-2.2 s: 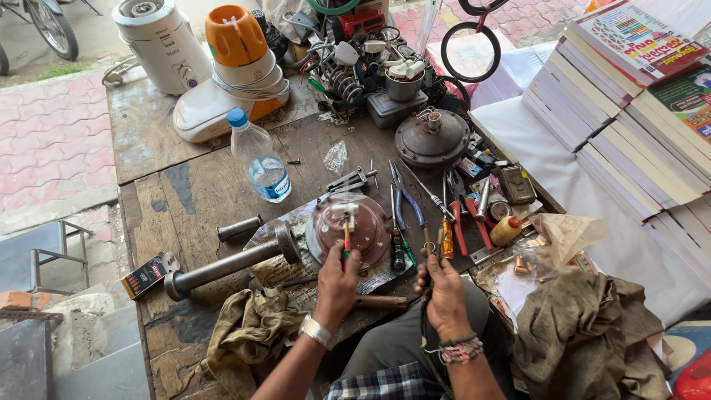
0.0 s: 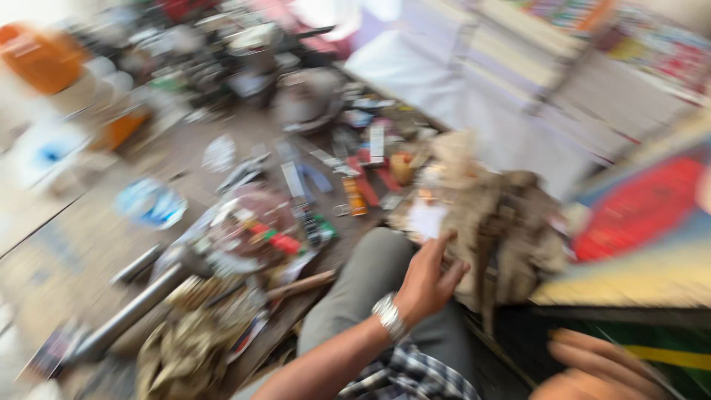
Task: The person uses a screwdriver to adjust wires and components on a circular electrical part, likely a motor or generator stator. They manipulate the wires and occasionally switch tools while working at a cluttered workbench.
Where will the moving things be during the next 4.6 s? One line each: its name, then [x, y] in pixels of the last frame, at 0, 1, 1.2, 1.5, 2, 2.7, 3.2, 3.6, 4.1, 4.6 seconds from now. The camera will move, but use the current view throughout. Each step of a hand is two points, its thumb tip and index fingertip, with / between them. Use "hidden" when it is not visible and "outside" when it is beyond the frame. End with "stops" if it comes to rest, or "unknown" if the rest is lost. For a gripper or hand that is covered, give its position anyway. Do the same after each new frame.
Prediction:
red-handled long screwdriver: [268, 234] [268, 234] [274, 226] [328, 262] [233, 296] [244, 294] stops
small green-handled screwdriver: [322, 224] [346, 204] [347, 202] [349, 198] [350, 198] [306, 215] [287, 219] stops
left hand: [461, 263]/[448, 233] [295, 227]/[255, 219] [308, 233]/[302, 231] [353, 271]/[350, 264] [257, 312]/[248, 318] [249, 204]/[247, 199] stops
right hand: [537, 322]/[543, 299] [354, 202]/[350, 198] [354, 200]/[353, 197] [356, 197]/[354, 193] [357, 199]/[356, 194] [306, 215]/[305, 206] [284, 219]/[285, 212] [284, 221]/[285, 213] [286, 222]/[286, 212] [295, 214]/[297, 199]

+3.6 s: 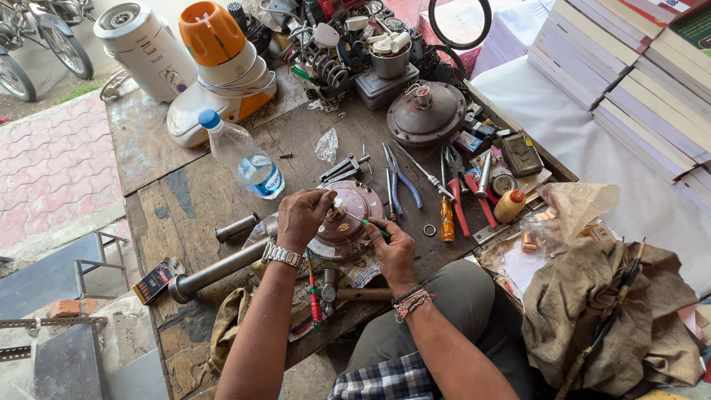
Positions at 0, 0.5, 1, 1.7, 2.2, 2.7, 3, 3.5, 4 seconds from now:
right hand: [365, 224]/[367, 216] [367, 225]/[368, 215] [376, 219]/[381, 205] [370, 228]/[375, 212] [374, 222]/[377, 208] [369, 226]/[371, 212] [369, 228]/[374, 218] [367, 227]/[371, 219] [369, 224]/[376, 204]

